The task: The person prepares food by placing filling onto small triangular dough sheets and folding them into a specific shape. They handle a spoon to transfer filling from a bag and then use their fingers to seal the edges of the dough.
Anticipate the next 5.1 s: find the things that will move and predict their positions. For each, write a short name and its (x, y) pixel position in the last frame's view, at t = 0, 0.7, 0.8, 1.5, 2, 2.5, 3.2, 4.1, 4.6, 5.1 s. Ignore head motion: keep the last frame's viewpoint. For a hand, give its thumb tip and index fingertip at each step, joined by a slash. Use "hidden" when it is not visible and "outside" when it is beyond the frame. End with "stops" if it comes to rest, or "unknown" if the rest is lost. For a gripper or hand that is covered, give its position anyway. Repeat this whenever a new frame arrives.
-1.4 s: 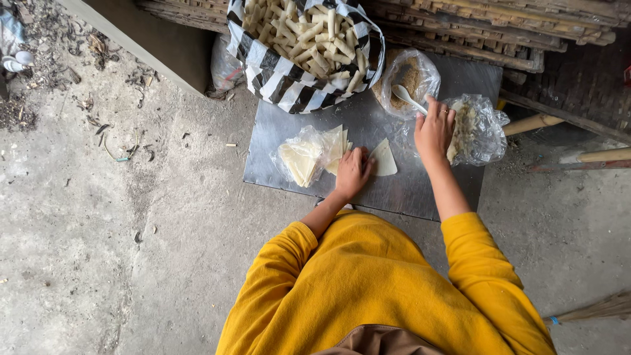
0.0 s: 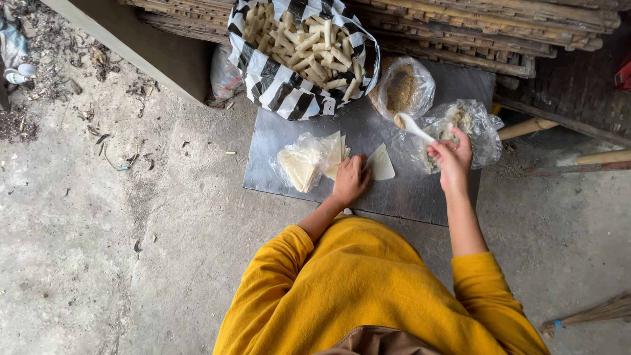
white plastic spoon: (415, 128) (397, 166) (406, 147) (405, 96) stops
triangular dough sheet: (381, 164) (381, 164) (381, 164) (382, 166) (382, 159) (383, 160) (383, 159) (375, 156) (380, 152) (353, 59)
left hand: (368, 170)/(365, 160) (366, 174)/(364, 162) (365, 175)/(364, 162) (367, 182)/(370, 173) (374, 166)/(371, 164) (374, 172)/(375, 167) (376, 168)/(375, 165) (366, 166)/(367, 154) (336, 172)/(333, 157) (322, 157)/(318, 155)
right hand: (436, 143)/(449, 130) (417, 181)/(423, 174) (425, 164)/(432, 159) (390, 176)/(400, 155) (381, 169)/(389, 151) (385, 170)/(393, 155) (386, 167)/(395, 149) (387, 175)/(384, 145) (388, 159)/(390, 133) (361, 79)/(382, 52)

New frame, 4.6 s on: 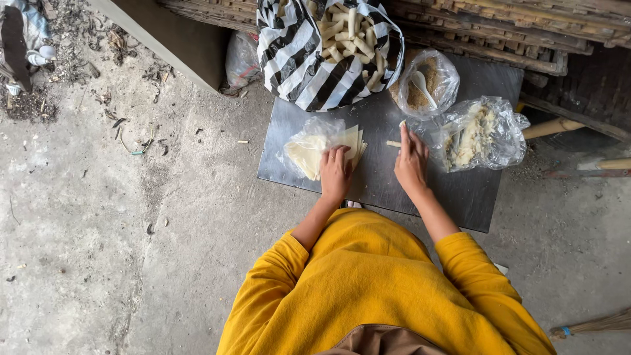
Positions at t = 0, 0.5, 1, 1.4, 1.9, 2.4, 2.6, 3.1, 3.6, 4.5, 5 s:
triangular dough sheet: (394, 144) (373, 45) hidden hidden hidden hidden hidden hidden hidden hidden hidden
triangular dough sheet: hidden (340, 148) (386, 166) stops
left hand: (349, 163)/(347, 148) (336, 147)/(332, 146) (385, 176)/(382, 166) (373, 170)/(366, 164) stops
right hand: (403, 152)/(407, 125) (381, 67)/(405, 38) (411, 156)/(403, 149) (403, 170)/(396, 150) (412, 168)/(398, 158) (405, 168)/(399, 150) (407, 169)/(395, 148) (406, 172)/(393, 149) (402, 172)/(386, 152) (392, 187)/(387, 171) (482, 134)/(484, 123)

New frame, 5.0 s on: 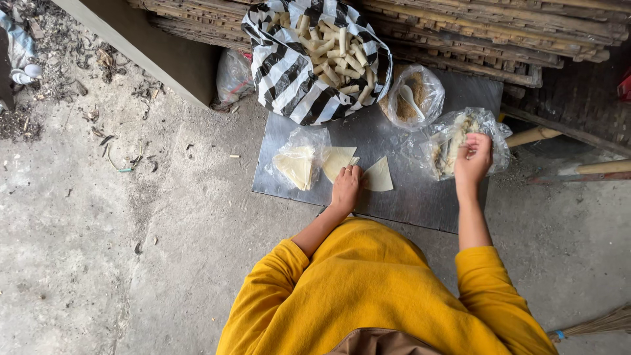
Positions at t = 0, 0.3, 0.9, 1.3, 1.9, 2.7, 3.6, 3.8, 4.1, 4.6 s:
white plastic spoon: (410, 101) (410, 101) (410, 101) (410, 101) (411, 104) (419, 120) (406, 171) (407, 172) (430, 122) (416, 109)
triangular dough sheet: (378, 177) (378, 177) (378, 177) (378, 177) (378, 177) (407, 163) (390, 162) stops
clear plastic bag of pale paste: (463, 143) (461, 154) (473, 137) (470, 114) (484, 108) stops
left hand: (364, 179)/(359, 173) (362, 184)/(357, 178) (363, 183)/(357, 177) (363, 183)/(357, 177) (363, 184)/(358, 177) (398, 161)/(392, 162) (370, 168)/(370, 160) (372, 170)/(372, 160) (374, 172)/(374, 159) (378, 179)/(379, 167)
right hand: (465, 145)/(466, 136) (440, 133)/(445, 108) (497, 111)/(498, 119) (472, 101)/(492, 98) (415, 122)/(427, 119) (432, 135)/(432, 132) (421, 185)/(422, 181) (423, 187)/(423, 182) (442, 147)/(444, 141) (403, 169)/(411, 158)

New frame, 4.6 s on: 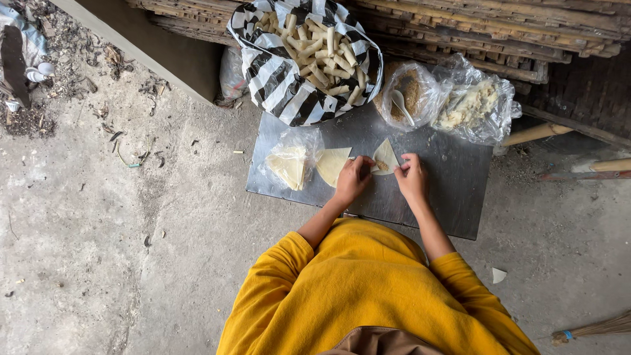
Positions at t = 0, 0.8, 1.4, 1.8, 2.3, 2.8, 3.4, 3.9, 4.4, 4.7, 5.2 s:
triangular dough sheet: (384, 160) (382, 154) (384, 156) (383, 153) (382, 163) (382, 155) (398, 133) (375, 76) (371, 81) stops
triangular dough sheet: hidden hidden hidden hidden hidden hidden hidden (338, 157) (392, 169) (387, 166) (387, 166)
left hand: (369, 176)/(369, 164) (373, 160)/(369, 158) (374, 165)/(374, 162) (374, 159)/(374, 159) (374, 166)/(372, 164) (358, 165)/(351, 155) (340, 181)/(341, 170) (336, 167)/(334, 165) (388, 180)/(387, 167) (375, 170)/(369, 164) (373, 171)/(369, 167)
right hand: (395, 166)/(404, 155) (379, 163)/(382, 152) (384, 167)/(387, 163) (384, 163)/(385, 160) (384, 166)/(384, 163) (391, 164)/(390, 142) (402, 143)/(407, 135) (375, 90)/(376, 77) (478, 128)/(479, 119) (466, 141)/(454, 117) (453, 131)/(439, 115)

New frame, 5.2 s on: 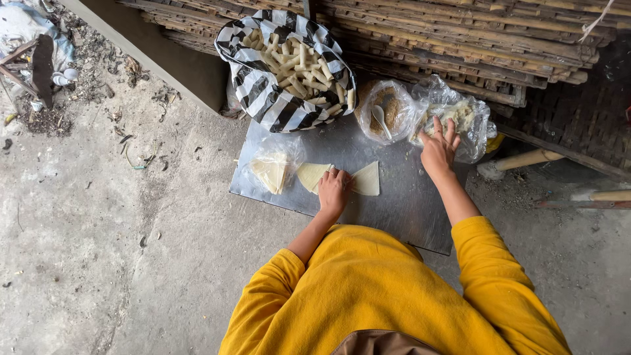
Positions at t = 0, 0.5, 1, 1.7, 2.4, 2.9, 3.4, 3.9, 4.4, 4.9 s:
right hand: (433, 149)/(419, 133) (432, 151)/(420, 140) (419, 168)/(407, 146) (403, 171)/(389, 162) (391, 184)/(376, 167) (383, 189)/(365, 170) (389, 186)/(375, 164) (394, 187)/(376, 171) (380, 193)/(366, 190) (381, 132)/(391, 125)

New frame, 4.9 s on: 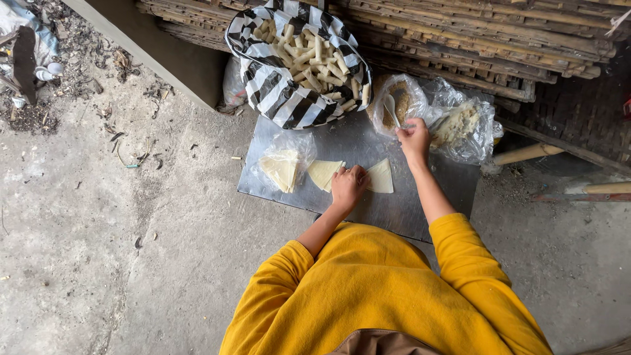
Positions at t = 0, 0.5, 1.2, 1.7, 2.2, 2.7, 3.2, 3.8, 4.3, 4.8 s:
white plastic spoon: (392, 110) (397, 115) (408, 139) (394, 184) (393, 190) (406, 122) (401, 118) stops
left hand: (368, 178)/(362, 175) (368, 178)/(363, 175) (370, 179)/(365, 176) (368, 181)/(365, 172) (368, 183)/(366, 171) (369, 187)/(368, 170) (368, 190)/(374, 181) (375, 178)/(377, 175) stops
right hand: (396, 129)/(406, 122) (411, 125)/(414, 125) (425, 157)/(425, 157) (410, 197)/(411, 195) (411, 210)/(412, 203) (421, 140)/(423, 132) (398, 191)/(403, 179) (382, 187)/(388, 170) (382, 180)/(387, 165) (386, 180)/(392, 169)

